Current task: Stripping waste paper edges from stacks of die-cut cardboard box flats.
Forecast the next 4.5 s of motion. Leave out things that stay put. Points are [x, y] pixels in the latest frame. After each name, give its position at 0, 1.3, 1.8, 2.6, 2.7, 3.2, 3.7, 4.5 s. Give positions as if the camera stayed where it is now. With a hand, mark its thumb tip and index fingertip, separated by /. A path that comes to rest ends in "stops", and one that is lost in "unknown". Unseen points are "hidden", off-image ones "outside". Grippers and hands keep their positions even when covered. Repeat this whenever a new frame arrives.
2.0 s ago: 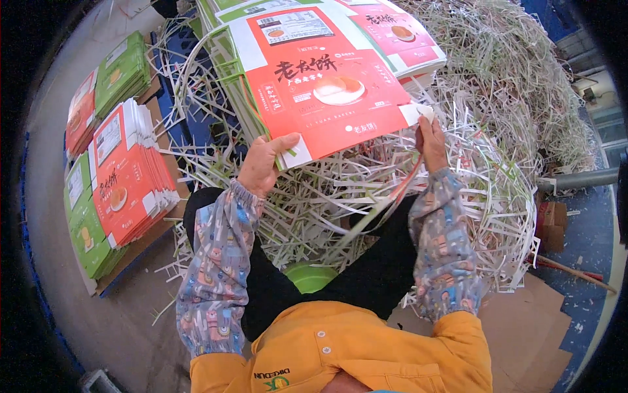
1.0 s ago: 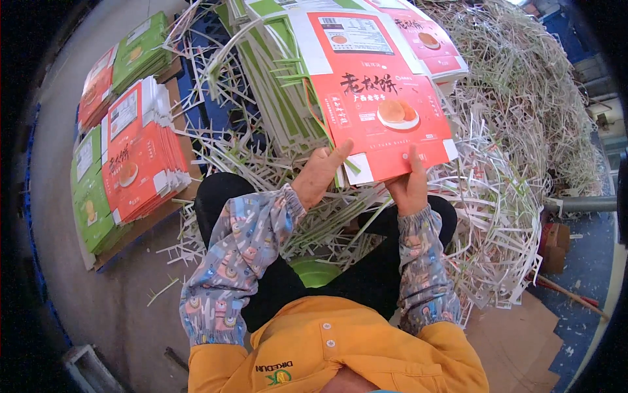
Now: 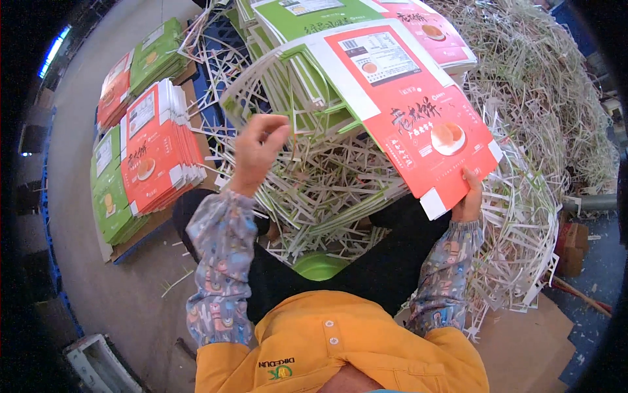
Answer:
bunch of red box flats: [407, 105] [389, 117] [386, 116] [403, 97] [403, 97] [364, 110] [356, 117] [341, 129]
bunch of waste edge strips: [245, 79] [243, 105] [267, 72] [276, 13] [290, 18] stops
left hand: [289, 132]/[282, 123] [222, 92]/[206, 67] [265, 82]/[264, 76] [286, 43]/[272, 31] [311, 100]/[310, 100] [321, 156]/[325, 146] [305, 164]/[309, 155] [282, 178]/[290, 169]
right hand: [467, 169]/[463, 160] [465, 174]/[457, 163] [464, 178]/[460, 168] [462, 167]/[457, 156] [455, 170]/[451, 159] [453, 187]/[445, 177] [431, 202]/[427, 194] [416, 121]/[416, 127]

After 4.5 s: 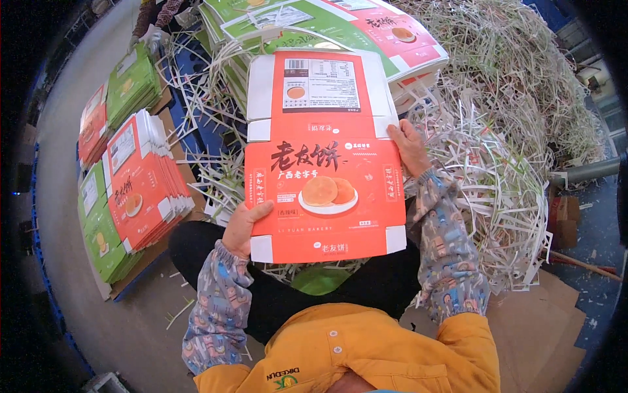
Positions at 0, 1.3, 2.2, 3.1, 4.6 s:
bunch of red box flats: [321, 147] [268, 206] [294, 152] [313, 117] [74, 189]
bunch of waste edge strips: [260, 39] [362, 50] hidden hidden [290, 98]
left hand: [269, 204]/[275, 194] [208, 297]/[206, 265] [217, 264]/[216, 232] [241, 164]/[228, 159] [72, 214]/[66, 208]
right hand: [394, 127]/[394, 134] [454, 80]/[458, 71] [433, 104]/[418, 94] [387, 165]/[381, 155] [306, 232]/[307, 236]

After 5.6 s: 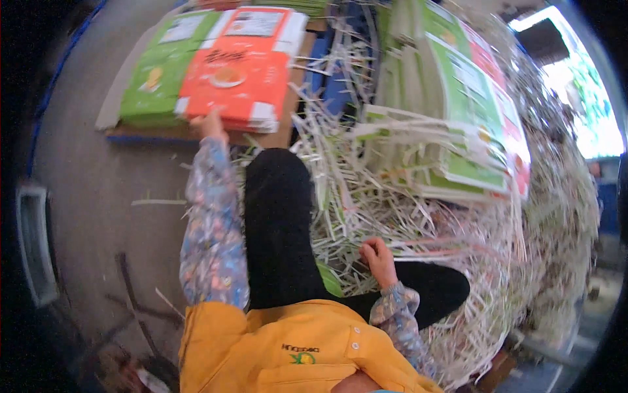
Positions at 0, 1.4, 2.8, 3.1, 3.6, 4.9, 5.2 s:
bunch of green-and-red die-cut sheets: [481, 113] [481, 113] [487, 127] stops
bunch of waste edge strips: [437, 142] [439, 262] hidden hidden hidden hidden hidden
left hand: [222, 107]/[208, 106] [414, 166]/[417, 160] [439, 166]/[437, 156] [444, 168]/[448, 162] [437, 179]/[440, 170] [446, 182]/[449, 175] [441, 180]/[444, 170]
right hand: [367, 244]/[367, 245] [461, 318]/[467, 308] [461, 171]/[456, 178] [462, 170]/[453, 176] [466, 178]/[461, 184] [468, 180]/[462, 181] [475, 180]/[471, 178]

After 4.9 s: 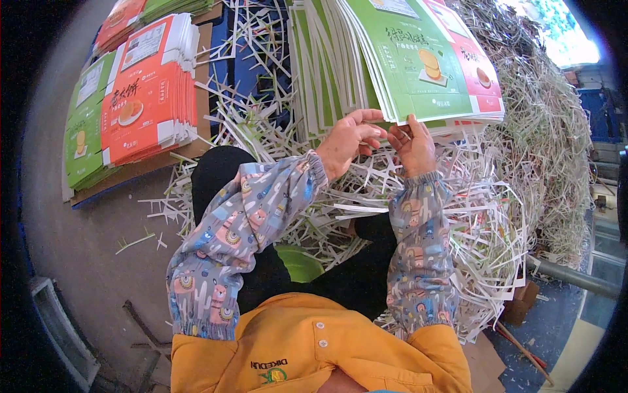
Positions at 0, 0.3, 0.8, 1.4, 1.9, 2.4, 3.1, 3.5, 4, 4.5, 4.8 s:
bunch of green-and-red die-cut sheets: [430, 51] [430, 52] [430, 54] [428, 52] [441, 43] [425, 72] [405, 72] [402, 69] [396, 66] [400, 69] [417, 77]
left hand: [378, 131]/[383, 119] [370, 130]/[374, 115] [365, 132]/[364, 115] [373, 117]/[375, 105] [334, 81]/[345, 89] [316, 112]/[311, 100] [255, 131]/[249, 80] [253, 125]/[248, 83] [259, 101]/[252, 96] [267, 102]/[268, 94] [279, 113]/[280, 96]
right hand: [414, 117]/[407, 120] [424, 114]/[418, 113] [416, 113]/[411, 113] [418, 111]/[411, 110] [433, 114]/[451, 99] [372, 148]/[361, 161] [475, 158]/[478, 149] [475, 161]/[479, 152] [482, 156]/[480, 153] [482, 157]/[481, 155] [442, 163]/[450, 154]

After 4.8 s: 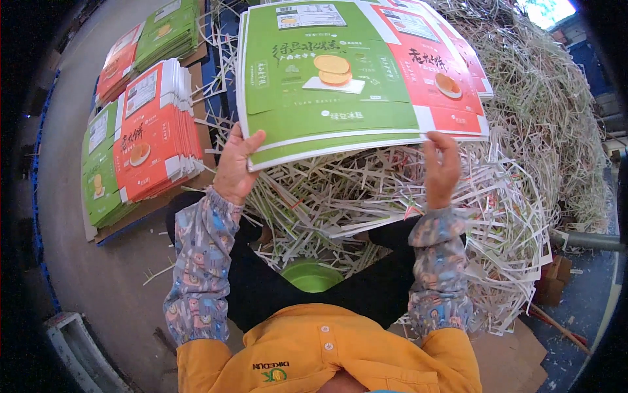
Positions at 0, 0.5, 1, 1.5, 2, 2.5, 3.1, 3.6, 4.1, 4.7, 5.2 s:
bunch of green-and-red die-cut sheets: [365, 69] [362, 69] [358, 70] [351, 71] [368, 82] [369, 93] [372, 102] [375, 100] [373, 105] [371, 98] [363, 96]
bunch of waste edge strips: hidden hidden hidden hidden hidden hidden hidden hidden hidden [400, 200] [348, 210]
left hand: [258, 132]/[258, 118] [284, 173]/[277, 123] [287, 169]/[278, 121] [281, 164]/[282, 124] [319, 172]/[324, 157] [247, 59]/[223, 54] [247, 53]/[246, 56] [325, 169]/[323, 158] [331, 175]/[330, 162] [315, 154]/[320, 141] [314, 164]/[319, 152]
right hand: [426, 148]/[433, 137] [354, 153]/[356, 125] [326, 154]/[333, 119] [334, 154]/[329, 140] [387, 187]/[364, 179] [395, 214]/[392, 208] [394, 208]/[383, 197] [366, 187]/[363, 176] [392, 185]/[383, 180] [408, 204]/[396, 209] [383, 199]/[376, 191]

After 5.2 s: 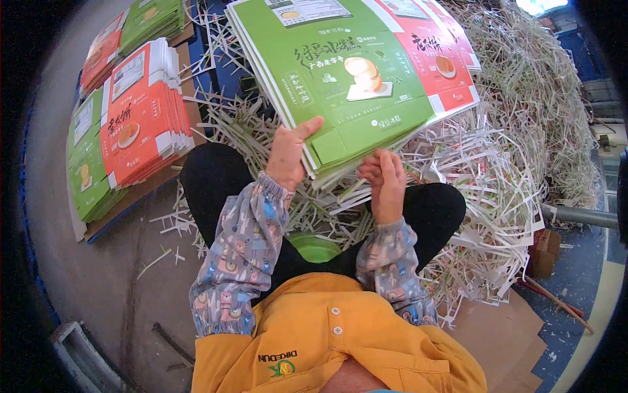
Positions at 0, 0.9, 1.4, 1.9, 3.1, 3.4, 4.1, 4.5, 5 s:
bunch of green-and-red die-cut sheets: [365, 57] [391, 66] [388, 77] [384, 74] [396, 79] [396, 80] [404, 83] [403, 83] [397, 83]
bunch of waste edge strips: [353, 167] [301, 108] [313, 116] [281, 84] hidden hidden hidden hidden hidden
left hand: [319, 121]/[321, 111] [258, 168]/[257, 160] [304, 126]/[295, 117] [283, 117]/[283, 116] [373, 181]/[374, 168] [374, 172]/[377, 165] [393, 172]/[380, 157] [389, 176]/[373, 157] [383, 176]/[373, 153]
right hand: [385, 157]/[376, 151] [440, 122]/[429, 116] [428, 136]/[421, 130] stops

